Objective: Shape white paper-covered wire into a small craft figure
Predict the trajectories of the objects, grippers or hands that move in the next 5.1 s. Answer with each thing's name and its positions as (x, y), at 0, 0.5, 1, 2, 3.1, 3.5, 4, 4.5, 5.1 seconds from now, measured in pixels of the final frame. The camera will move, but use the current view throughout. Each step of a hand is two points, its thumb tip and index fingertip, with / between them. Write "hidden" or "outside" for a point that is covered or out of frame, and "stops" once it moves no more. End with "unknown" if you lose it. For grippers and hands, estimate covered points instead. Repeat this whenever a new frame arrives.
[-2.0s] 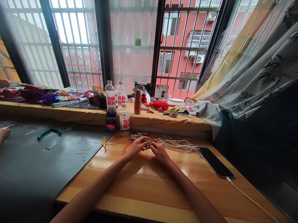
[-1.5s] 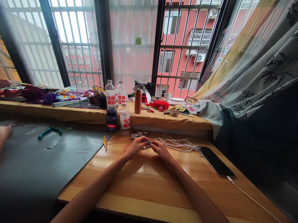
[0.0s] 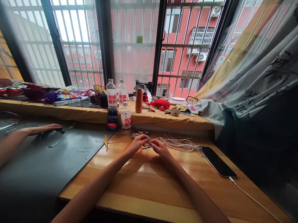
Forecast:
short white paper-covered wire piece: (149, 142) (149, 142) (151, 142) (151, 143) (156, 145) (157, 146) (157, 146) (153, 140) (150, 145)
left hand: (150, 140)/(150, 140) (149, 140)/(150, 140) (151, 144)/(152, 142) (149, 143)/(149, 144) (150, 149)/(151, 153) (151, 153)/(152, 157) (156, 149)/(155, 150) (147, 141)/(146, 143) (149, 140)/(148, 140)
right hand: (151, 144)/(150, 144) (152, 145)/(148, 145) (152, 144)/(149, 143) (154, 144)/(150, 143) (159, 140)/(157, 146) (160, 143)/(158, 148) (159, 144)/(156, 148) (158, 138)/(156, 146) (152, 143)/(150, 151)

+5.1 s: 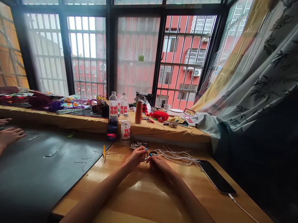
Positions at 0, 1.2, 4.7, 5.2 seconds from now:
short white paper-covered wire piece: (148, 157) (145, 165) (151, 171) (150, 161)
left hand: (147, 152)/(146, 152) (146, 153)/(142, 152) (150, 175)/(147, 177) (151, 161)/(151, 164)
right hand: (150, 154)/(147, 163) (150, 153)/(155, 162) (157, 151)/(156, 156) unknown

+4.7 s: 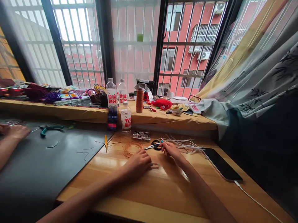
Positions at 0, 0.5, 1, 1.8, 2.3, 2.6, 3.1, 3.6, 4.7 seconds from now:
short white paper-covered wire piece: (154, 160) (153, 150) (153, 148) (158, 150) (160, 148) (160, 148) (160, 149) (153, 151) (155, 154)
left hand: (153, 164)/(150, 166) (154, 150)/(155, 154) (155, 153)/(157, 152) (160, 156)/(159, 151) (161, 158)/(161, 155) (161, 159)/(160, 158) (157, 149)/(159, 154) (149, 142)/(152, 151) (155, 158)/(153, 152)

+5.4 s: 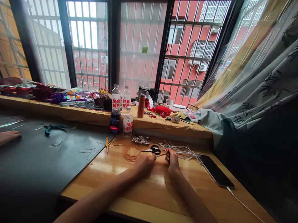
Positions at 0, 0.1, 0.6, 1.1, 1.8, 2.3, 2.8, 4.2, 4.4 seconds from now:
black-handled scissors: (153, 150) (153, 150) (153, 150) (153, 150) (153, 150) (155, 153) hidden (159, 152) (160, 153)
short white paper-covered wire piece: (160, 155) (160, 156) (156, 154) (156, 154) (156, 149) (153, 146) (146, 140) stops
left hand: (153, 159)/(154, 158) (155, 159)/(153, 159) (153, 156)/(153, 156) (152, 158)/(153, 157) (151, 152)/(151, 153) (150, 150)/(151, 152) (146, 144)/(147, 147) (146, 143)/(147, 145) (143, 140)/(145, 141)
right hand: (168, 147)/(168, 152) (167, 146)/(167, 152) (158, 155)/(155, 150) (158, 155)/(155, 148) (163, 152)/(163, 147) (162, 150)/(161, 145) unknown

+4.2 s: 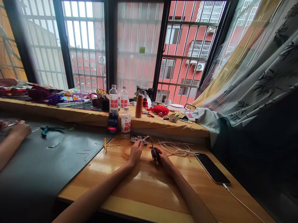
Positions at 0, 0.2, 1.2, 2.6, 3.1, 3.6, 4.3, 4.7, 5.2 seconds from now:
black-handled scissors: (154, 151) (155, 151) (153, 154) (152, 155) (152, 154) (152, 154) (153, 154) (151, 162) (151, 162)
short white paper-covered wire piece: (145, 139) (144, 138) (142, 140) (143, 141) (144, 142) (144, 142) (141, 140) (150, 144) (152, 148)
left hand: (144, 142)/(145, 144) (140, 139)/(143, 140) (139, 140)/(141, 140) (141, 140)/(142, 142) (142, 141)/(143, 144) (142, 141)/(143, 144) (139, 140)/(141, 142) (145, 144)/(147, 143) (151, 150)/(153, 150)
right hand: (152, 151)/(150, 148) (154, 150)/(150, 148) (152, 153)/(148, 154) (151, 154)/(149, 158) (152, 155)/(150, 158) (151, 155)/(150, 158) (153, 160)/(151, 149) (156, 149)/(153, 145) (155, 150)/(152, 148)

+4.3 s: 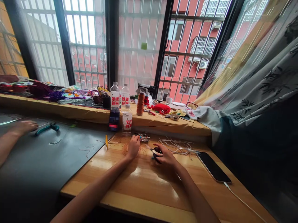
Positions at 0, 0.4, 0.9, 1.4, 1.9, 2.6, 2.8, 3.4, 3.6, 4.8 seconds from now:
black-handled scissors: (154, 152) (152, 160) stops
short white paper-covered wire piece: (142, 138) (151, 142) (153, 146) (153, 148) (154, 150) (154, 147) (154, 147) (153, 149) (154, 150) (155, 143)
left hand: (140, 137)/(143, 140) (147, 142)/(148, 141) (153, 148)/(154, 148) (152, 149)/(153, 149) (153, 150)/(152, 152) (151, 148)/(152, 150) (151, 148)/(153, 148) (152, 150)/(152, 151) (153, 150)/(152, 152) (153, 145)/(152, 149)
right hand: (155, 158)/(153, 147) (158, 147)/(155, 143) (157, 148)/(154, 146) (156, 150)/(154, 149) (156, 151)/(154, 153) (158, 147)/(156, 146) (157, 147)/(155, 143) (155, 150)/(152, 152) (156, 151)/(154, 153) (169, 144)/(168, 144)

